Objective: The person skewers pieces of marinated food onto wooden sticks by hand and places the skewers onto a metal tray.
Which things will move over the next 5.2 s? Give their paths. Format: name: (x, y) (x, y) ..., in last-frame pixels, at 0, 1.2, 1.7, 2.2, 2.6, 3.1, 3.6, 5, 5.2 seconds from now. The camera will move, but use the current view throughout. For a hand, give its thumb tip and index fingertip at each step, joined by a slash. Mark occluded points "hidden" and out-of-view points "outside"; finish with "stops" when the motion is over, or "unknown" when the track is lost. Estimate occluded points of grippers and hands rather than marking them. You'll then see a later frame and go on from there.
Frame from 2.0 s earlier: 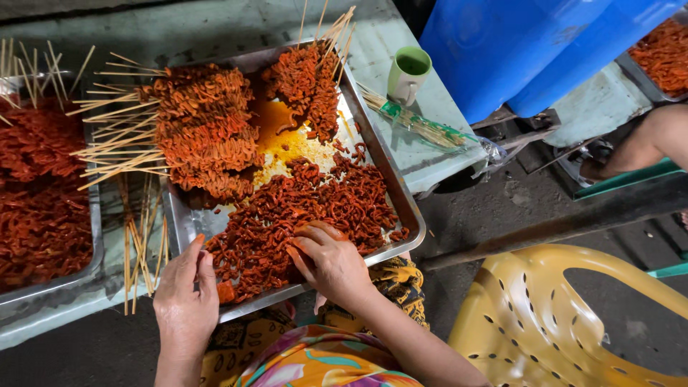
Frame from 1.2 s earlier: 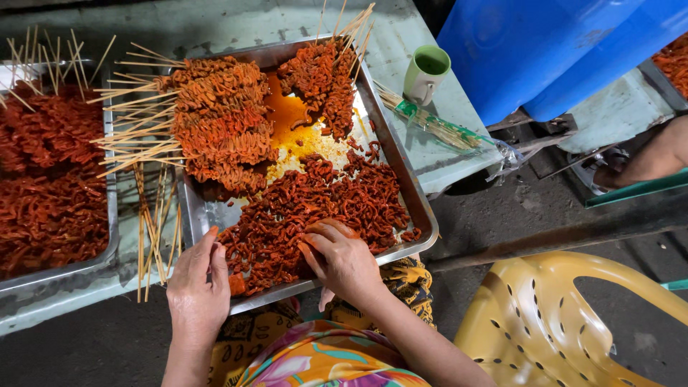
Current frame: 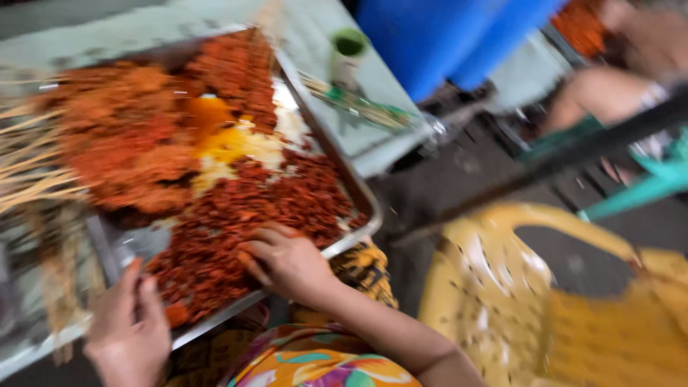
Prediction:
left hand: (148, 284)/(136, 270) (139, 286)/(124, 272) (127, 299)/(111, 285) (66, 333)/(64, 327) (70, 354)/(58, 339) (87, 314)/(82, 302) (49, 358)/(32, 341) outside outside
right hand: (243, 261)/(247, 250) (242, 267)/(242, 249) (227, 273)/(230, 263) (225, 278)/(225, 266) (226, 276)/(228, 266) (234, 267)/(238, 260) (239, 265)/(242, 258) (246, 259)/(248, 253) (252, 256)/(255, 250)

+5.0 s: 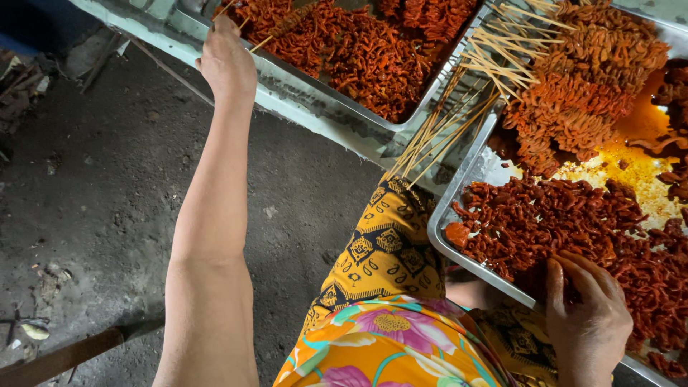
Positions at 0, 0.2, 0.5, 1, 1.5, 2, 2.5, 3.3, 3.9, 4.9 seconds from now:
left hand: (229, 38)/(231, 32) (234, 43)/(237, 45) (245, 46)/(238, 36) (427, 137)/(428, 116) outside (533, 242)/(559, 210) (486, 226)/(503, 206) (484, 221)/(499, 206) (482, 223)/(500, 207) outside
right hand: (556, 265)/(562, 263) (554, 266)/(560, 264) (555, 266)/(560, 264) (560, 272)/(570, 267) (563, 285)/(577, 276) (557, 276)/(571, 270) (552, 273)/(568, 267) (553, 273)/(566, 266) (550, 272)/(565, 267) (560, 289)/(576, 283)

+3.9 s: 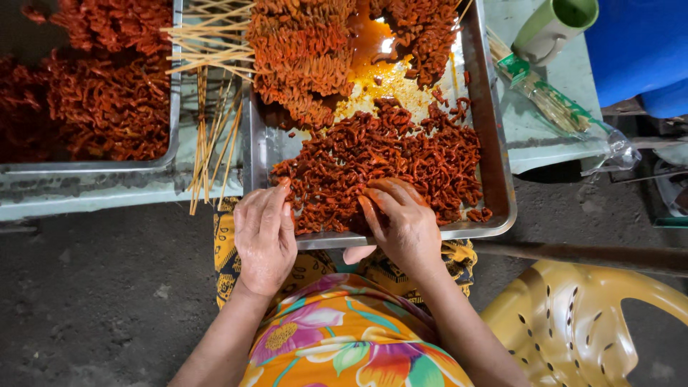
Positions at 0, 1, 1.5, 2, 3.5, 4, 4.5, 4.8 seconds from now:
skewer of orange marinated intestines: hidden hidden hidden hidden (295, 172) (359, 172) (377, 186) (373, 187)
left hand: (288, 203)/(284, 184) (476, 27)/(474, 17) unknown
right hand: (363, 202)/(370, 191) (374, 212)/(381, 199) (378, 219)/(382, 195) (371, 220)/(377, 207) (359, 213)/(361, 203) (375, 211)/(373, 190) (363, 200)/(355, 185) (356, 205)/(348, 189)

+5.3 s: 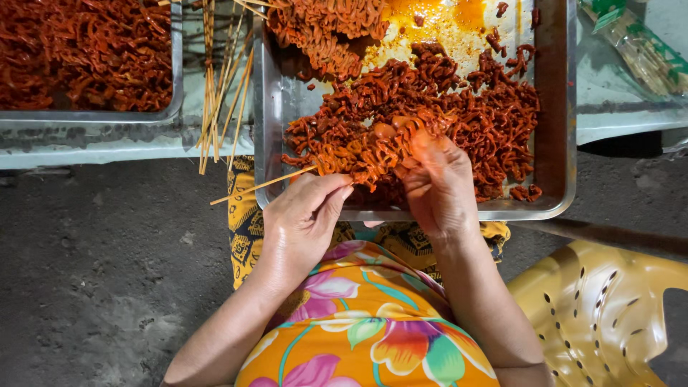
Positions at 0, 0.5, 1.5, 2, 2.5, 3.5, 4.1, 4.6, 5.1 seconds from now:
skewer of orange marinated intestines: (396, 147) (393, 152) (395, 158) (392, 157) (389, 157) (384, 161) (352, 136) (309, 107) (309, 107)
skewer of orange marinated intestines: (346, 157) (346, 157) (346, 157) (346, 157) (346, 157) (346, 157) (346, 157) (355, 147) (379, 129)
left hand: (349, 189)/(344, 179) (348, 189)/(345, 179) (334, 207)/(330, 195) (334, 207)/(330, 196) (329, 204)/(326, 193) (327, 207)/(326, 192) (301, 179)/(304, 171) (301, 169)/(296, 163) (324, 169)/(322, 157)
right hand: (429, 143)/(429, 143) (403, 150)/(403, 150) (463, 123)/(456, 107) (452, 128)/(448, 111) (446, 135)/(446, 123) (441, 138)/(440, 127) (436, 128)/(437, 105) (461, 125)/(465, 107) (450, 126)/(450, 110)

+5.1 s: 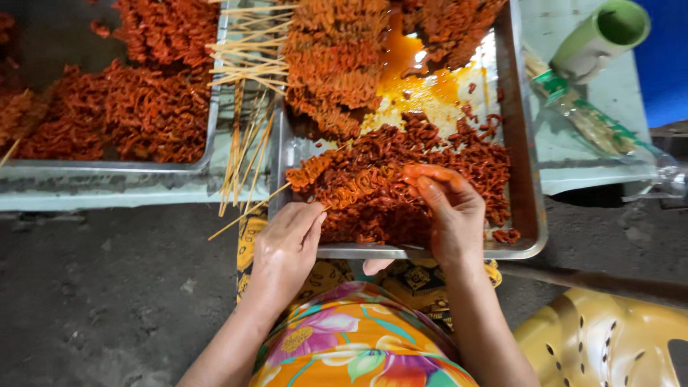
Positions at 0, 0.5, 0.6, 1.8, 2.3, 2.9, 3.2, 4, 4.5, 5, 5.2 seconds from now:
skewer of orange marinated intestines: (363, 185) (373, 188) (374, 187) (385, 181) (384, 189) (372, 203) (371, 205) (361, 197) (364, 202) stops
left hand: (321, 218)/(320, 208) (332, 217)/(332, 207) (332, 217)/(332, 207) (339, 219)/(336, 209) (339, 226)/(338, 216) (333, 234)/(331, 224) (331, 237)/(330, 228) (322, 234)/(320, 225) (326, 236)/(322, 227) stops
right hand: (424, 182)/(423, 170) (427, 184)/(425, 173) (429, 184)/(426, 173) (382, 203)/(386, 187) (371, 210)/(372, 194) (409, 185)/(405, 171) (412, 190)/(408, 178) (399, 196)/(389, 180) (411, 185)/(409, 174) (419, 183)/(416, 173) (419, 181)/(410, 175)

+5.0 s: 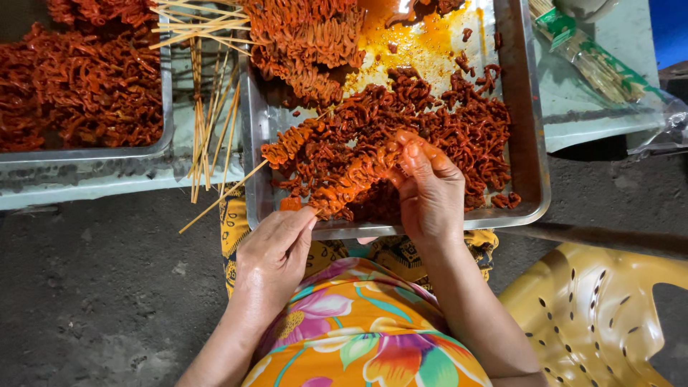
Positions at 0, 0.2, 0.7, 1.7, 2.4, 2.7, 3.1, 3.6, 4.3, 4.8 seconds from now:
skewer of orange marinated intestines: (359, 177) (358, 178) (355, 183) (330, 178) stops
skewer of orange marinated intestines: hidden hidden hidden hidden hidden outside (313, 96) (285, 98) stops
skewer of orange marinated intestines: hidden hidden hidden hidden hidden outside (315, 115) (286, 117) (295, 129) (315, 141)
left hand: (313, 220)/(311, 210) (311, 220)/(311, 210) (306, 223)/(305, 213) outside unknown
right hand: (415, 151)/(412, 139) (416, 148)/(406, 141) (399, 157)/(383, 147) (385, 211)/(382, 196) (392, 214)/(394, 199) (388, 218)/(390, 203) (367, 217)/(365, 201) (361, 211)/(359, 197) (360, 210)/(358, 195) (381, 187)/(377, 169)

